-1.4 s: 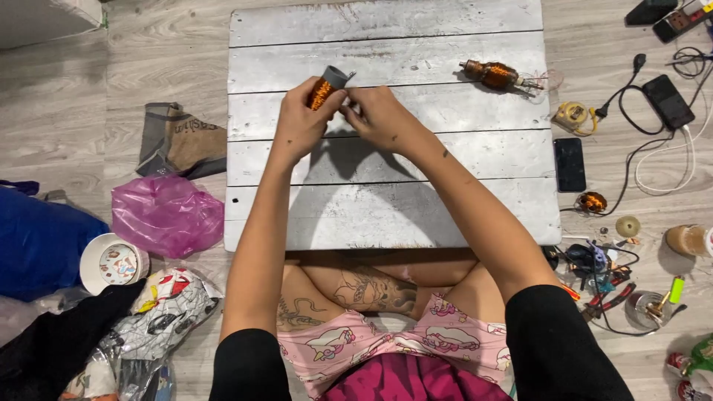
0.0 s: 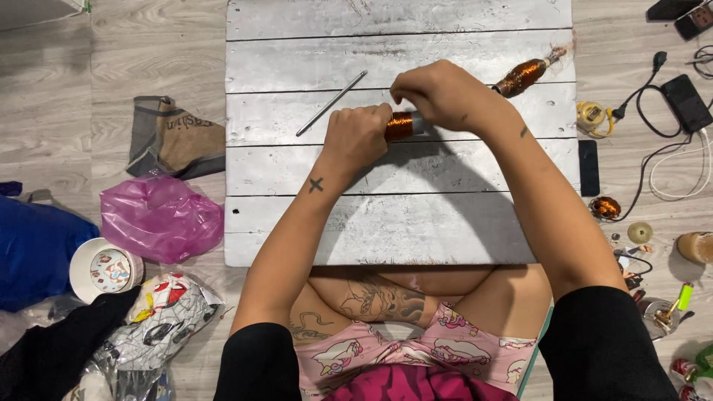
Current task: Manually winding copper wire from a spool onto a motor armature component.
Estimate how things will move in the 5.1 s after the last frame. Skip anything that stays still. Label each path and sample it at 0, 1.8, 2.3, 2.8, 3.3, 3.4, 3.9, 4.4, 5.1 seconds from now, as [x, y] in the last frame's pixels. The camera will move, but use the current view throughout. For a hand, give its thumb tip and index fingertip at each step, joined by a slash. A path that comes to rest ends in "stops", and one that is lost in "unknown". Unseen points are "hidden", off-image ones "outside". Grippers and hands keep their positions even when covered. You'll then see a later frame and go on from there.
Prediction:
gray tube spool of copper wire: [390, 126] [393, 102] [395, 103] [393, 101] [386, 94] [383, 94] [358, 80] [335, 62] [342, 77]
left hand: [376, 120]/[377, 125] [415, 106]/[403, 92] [417, 103]/[403, 95] [415, 100]/[400, 93] [405, 98]/[396, 89] [402, 98]/[392, 91] [378, 73]/[374, 76] [344, 56]/[349, 56] [366, 79]/[362, 69]
right hand: [407, 96]/[398, 100] [485, 245]/[484, 206] unknown

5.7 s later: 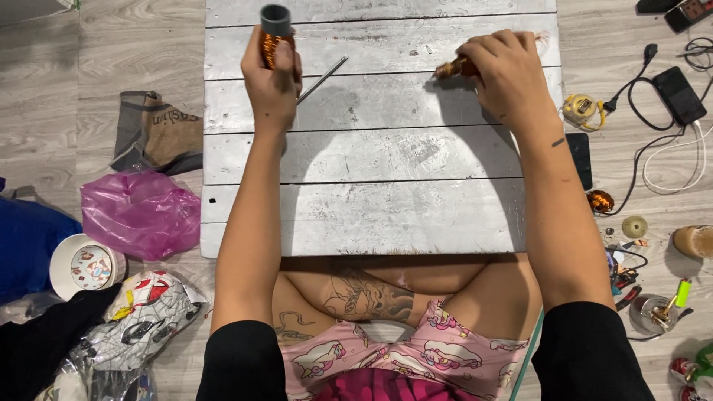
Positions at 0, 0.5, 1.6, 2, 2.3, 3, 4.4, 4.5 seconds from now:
gray tube spool of copper wire: [275, 50] [260, 45] [195, 8] outside outside [140, 75] [50, 96] [51, 98]
copper-wound motor armature with shaft: [472, 65] [481, 41] [469, 60] [457, 67] [449, 75] [474, 49] [482, 41] [480, 41]
left hand: [287, 38]/[296, 31] [261, 34]/[273, 25] outside outside outside [130, 49]/[156, 63] [15, 75]/[59, 83] [15, 79]/[59, 82]
right hand: [471, 70]/[461, 47] [467, 51]/[481, 22] [450, 76]/[448, 48] [443, 71]/[449, 44] [435, 78]/[426, 54] [453, 53]/[463, 27] [465, 52]/[468, 19] [469, 50]/[473, 14]

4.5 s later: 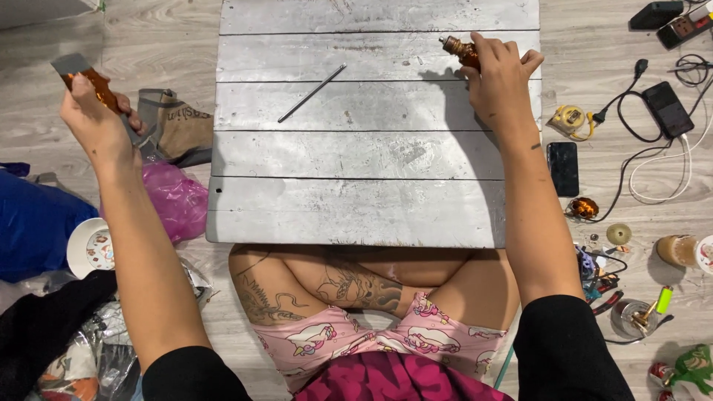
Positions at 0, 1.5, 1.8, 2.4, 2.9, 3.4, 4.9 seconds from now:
gray tube spool of copper wire: [98, 94] [30, 97] [63, 109] [152, 139] [165, 126] [147, 100] [372, 134]
copper-wound motor armature with shaft: [474, 56] [467, 91] [482, 63] [477, 68] stops
left hand: [72, 76]/[105, 81] outside/[31, 80] [51, 83]/[74, 103] [161, 127]/[177, 141] [152, 109]/[177, 122] [132, 82]/[158, 90] [353, 141]/[370, 126]
right hand: [468, 66]/[471, 33] [462, 98]/[447, 89] [480, 77]/[474, 49] [209, 149]/[193, 105] [290, 108]/[286, 110] [412, 82]/[414, 84] [394, 97]/[389, 105]

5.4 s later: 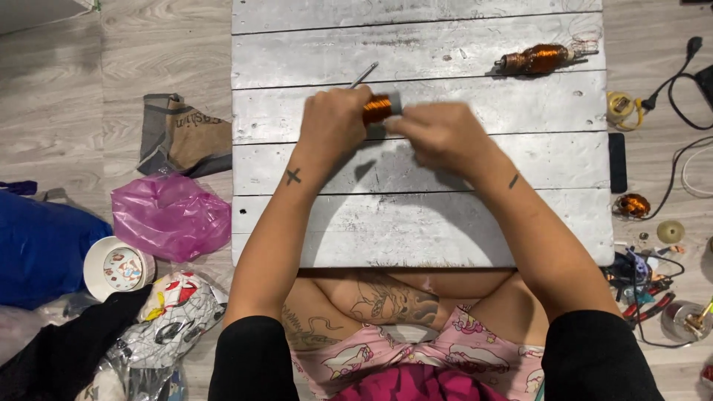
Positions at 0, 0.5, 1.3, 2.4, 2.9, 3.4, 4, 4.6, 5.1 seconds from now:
gray tube spool of copper wire: [368, 110] [368, 101] [371, 106] [375, 124] [380, 121] [374, 112] [372, 117] [314, 89] [271, 68]
copper-wound motor armature with shaft: [541, 59] [541, 59] [541, 59] [541, 59] [541, 59] [541, 59] [463, 47] [451, 55] [452, 46]
left hand: [361, 105]/[366, 101] [355, 97]/[359, 97] [357, 112]/[358, 106] [400, 128]/[373, 117] [405, 127]/[378, 121] [398, 116]/[375, 118] [384, 119]/[372, 132] [290, 62]/[334, 91] [234, 53]/[286, 65]
right hand: [404, 121]/[396, 128] [392, 148]/[393, 147] [389, 115]/[397, 121] unknown

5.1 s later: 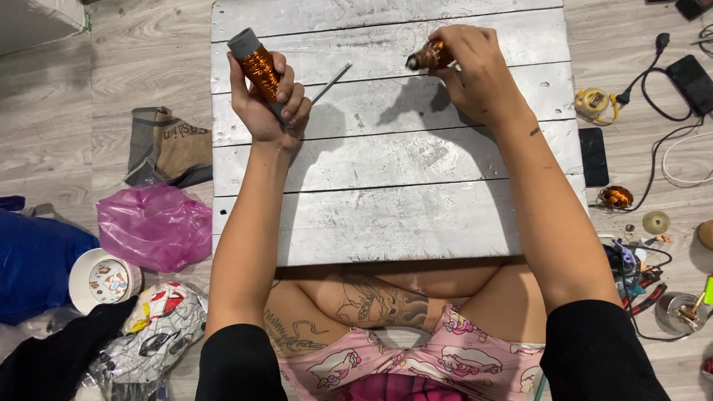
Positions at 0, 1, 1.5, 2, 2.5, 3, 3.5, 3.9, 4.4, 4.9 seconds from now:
gray tube spool of copper wire: [262, 76] [343, 141] [281, 97] [221, 71] [238, 76] [228, 76] [286, 105] [337, 137] [348, 138] [368, 96]
copper-wound motor armature with shaft: [441, 52] [486, 33] [452, 62] [466, 42] [479, 42] [476, 55] [481, 63] stops
left hand: [225, 61]/[277, 72] [346, 131]/[358, 150] [251, 74]/[303, 101] [183, 65]/[232, 57] [195, 68]/[254, 71] [181, 70]/[244, 70] [263, 83]/[307, 100] [347, 126]/[323, 154] [363, 165]/[348, 150] [359, 90]/[354, 93]
right hand: [440, 70]/[431, 37] [470, 36]/[480, 29] [450, 71]/[448, 45] [455, 59]/[458, 32] [467, 51]/[481, 34] [463, 70]/[473, 35] [438, 79]/[467, 11] [378, 119]/[355, 114] [412, 80]/[406, 84] [407, 73]/[402, 87]

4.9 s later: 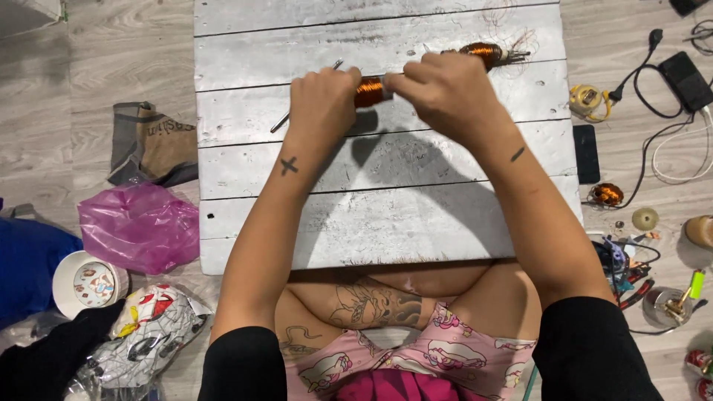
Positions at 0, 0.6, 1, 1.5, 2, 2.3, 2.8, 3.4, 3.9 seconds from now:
gray tube spool of copper wire: [360, 91] [357, 98] [349, 80] [350, 99] [365, 116] [371, 112] [357, 98] [336, 82] [278, 57]
copper-wound motor armature with shaft: [479, 56] [479, 56] [479, 56] [479, 56] [479, 56] [479, 56] [418, 80] [437, 53] [415, 65]
left hand: [351, 85]/[346, 89] [348, 96]/[347, 98] [358, 94]/[356, 84] [334, 106]/[336, 98] [375, 130]/[353, 109] [396, 124]/[362, 111] [383, 103]/[364, 107] [346, 73]/[342, 100] [249, 37]/[299, 59]
right hand: [399, 69]/[394, 83] [388, 97]/[385, 97] [384, 95]/[378, 95] [378, 98]/[381, 96] [388, 97]/[384, 95] [405, 82]/[395, 80] [419, 102]/[409, 71] [422, 62]/[428, 49] [417, 84]/[403, 47]

